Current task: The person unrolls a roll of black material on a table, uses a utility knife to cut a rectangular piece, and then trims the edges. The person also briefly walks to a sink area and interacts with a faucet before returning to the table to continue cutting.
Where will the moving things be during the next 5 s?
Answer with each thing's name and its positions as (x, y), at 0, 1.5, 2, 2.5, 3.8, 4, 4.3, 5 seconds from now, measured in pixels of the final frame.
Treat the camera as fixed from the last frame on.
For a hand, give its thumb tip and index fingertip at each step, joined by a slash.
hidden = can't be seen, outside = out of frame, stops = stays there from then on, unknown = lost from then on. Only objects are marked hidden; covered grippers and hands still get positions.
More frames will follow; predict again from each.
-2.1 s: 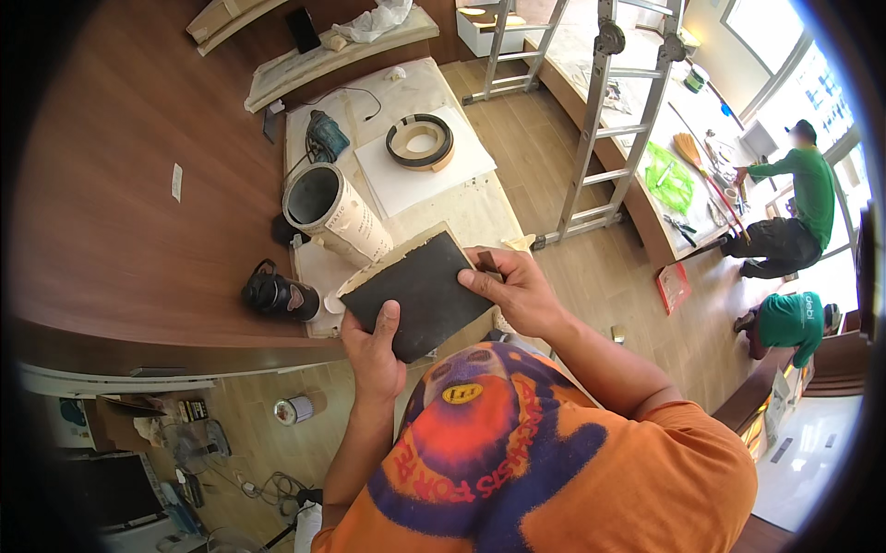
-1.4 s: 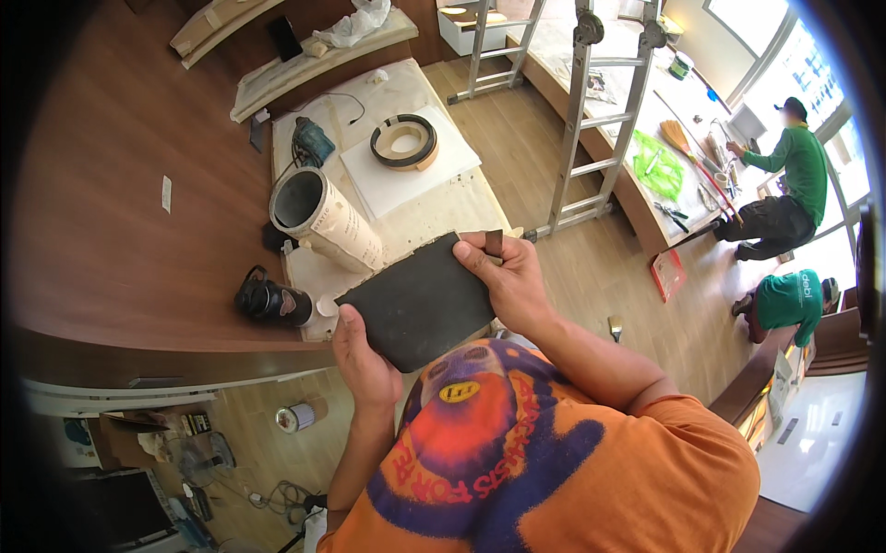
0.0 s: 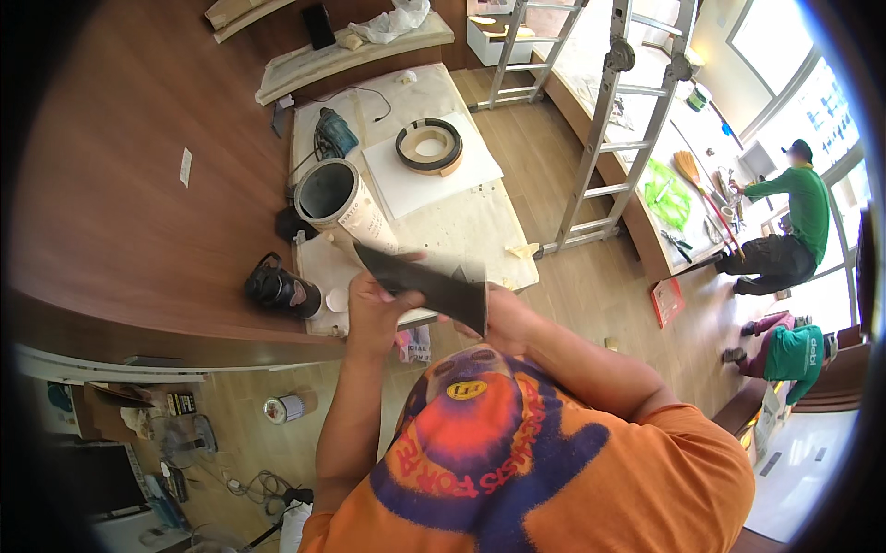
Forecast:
black sandpaper sheet: (426, 286) (401, 287) (392, 282) (395, 285) (370, 287) (378, 298) (387, 302) (385, 307)
utility blade with taped handle: hidden (475, 238) (479, 257) (483, 274) (445, 274) (455, 272) (445, 266) (437, 258)
left hand: (409, 281)/(401, 253) (389, 298)/(380, 281) (375, 312)/(389, 285) (387, 313)/(398, 294) (333, 301)/(373, 292) (347, 324)/(375, 303) (358, 331)/(377, 303) (360, 337)/(370, 303)
right hand: (456, 279)/(444, 294) (463, 255)/(448, 226) (455, 252)/(461, 265) (476, 280)/(489, 305) (441, 277)/(444, 306) (455, 272)/(474, 295) (451, 257)/(473, 276) (435, 269)/(465, 287)

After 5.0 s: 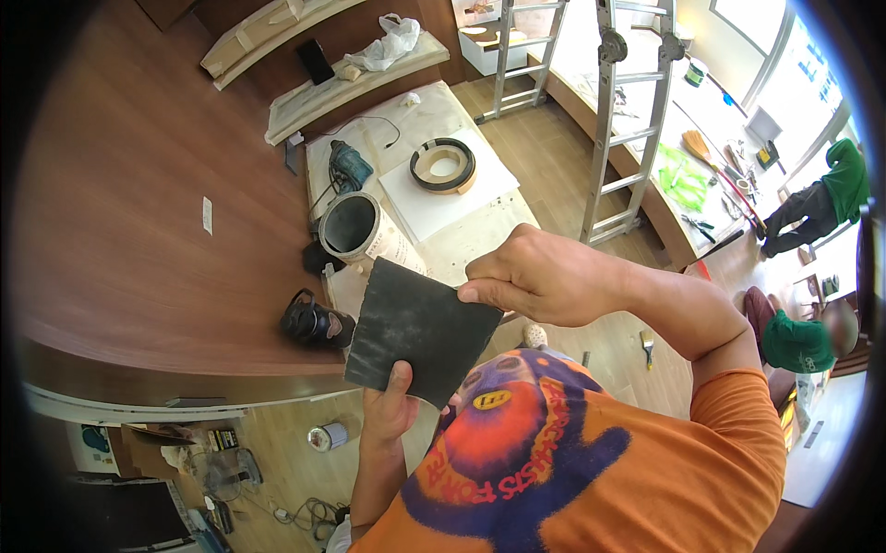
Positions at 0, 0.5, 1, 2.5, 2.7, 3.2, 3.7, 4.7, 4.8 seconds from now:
black sandpaper sheet: (419, 330) (436, 330) (440, 325) (436, 325) (436, 341) (443, 357) (458, 353) (451, 314) (453, 314)
black sandpaper piece: hidden hidden (411, 284) (489, 255) stops
utility blade with taped handle: (464, 279) (458, 275) (506, 204) (486, 325) (481, 298) (486, 314) (491, 309) (510, 266) (512, 266)
left hand: (398, 362)/(404, 328) (410, 358)/(418, 324) (422, 349)/(422, 320) (456, 334)/(423, 296) (450, 339)/(442, 307) (454, 344)/(456, 328) (419, 340)/(424, 327) (442, 339)/(462, 351) (441, 340)/(461, 352)
right hand: (463, 291)/(495, 304) (452, 265)/(481, 282) (508, 198)/(499, 215) (456, 339)/(461, 330) (457, 341)/(454, 313) (449, 334)/(454, 332) (453, 326)/(466, 328) (469, 281)/(481, 290) (472, 278)/(483, 287)

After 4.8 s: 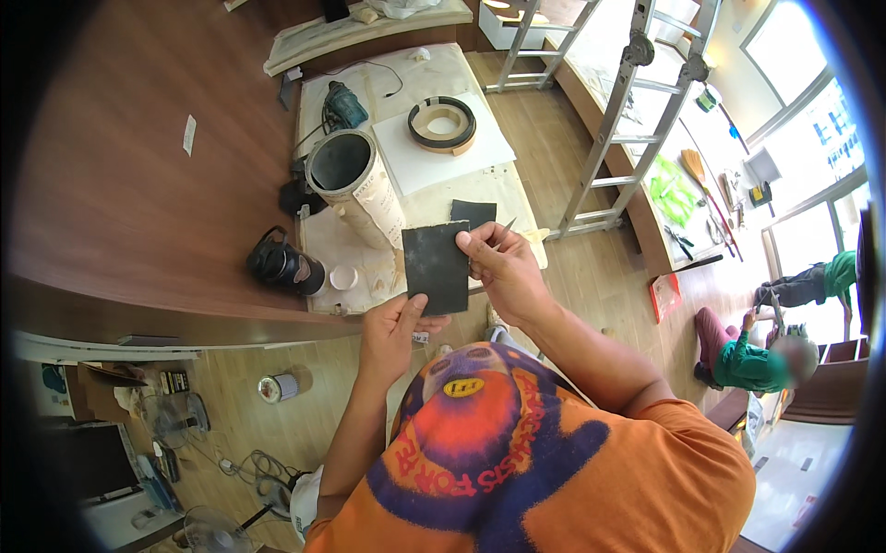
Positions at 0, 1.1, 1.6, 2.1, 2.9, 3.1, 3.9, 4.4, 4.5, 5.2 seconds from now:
black sandpaper sheet: (436, 268) (446, 209) (508, 211) (483, 189) (496, 198) (488, 211) (493, 174) (495, 202) (498, 210) (523, 195)
utility blade with taped handle: (507, 228) (520, 211) (574, 194) (567, 210) (554, 237) (554, 231) (554, 210) (561, 189) stops
left hand: (419, 294)/(435, 310) (398, 204)/(425, 196) (481, 195)/(489, 196) (514, 212)/(512, 212) (519, 231)/(521, 232) (506, 245)/(506, 249) (512, 197)/(512, 198) (501, 201)/(518, 221) (501, 207)/(514, 220) (498, 156)/(514, 178)
right hand: (463, 233)/(472, 245) (532, 216)/(518, 209) (564, 205)/(558, 209) (557, 224)/(551, 236) (557, 239)/(546, 264) (601, 215)/(587, 238) (567, 212)/(560, 238) (573, 189)/(575, 214) stops

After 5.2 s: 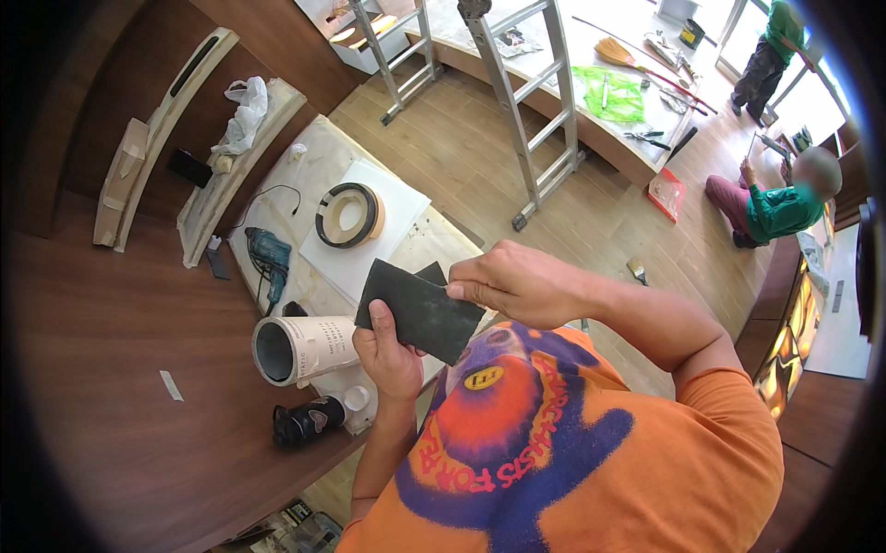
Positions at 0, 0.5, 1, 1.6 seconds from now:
black sandpaper sheet: (419, 312) (425, 313) (395, 319) (432, 328)
utility blade with taped handle: (446, 289) (449, 284) (456, 288) (424, 279)
left hand: (370, 300)/(403, 298) (382, 303)/(415, 304) (344, 308)/(376, 293) (383, 315)/(411, 296)
right hand: (448, 288)/(482, 295) (455, 277)/(477, 290) (475, 278)/(491, 301) (431, 271)/(458, 286)

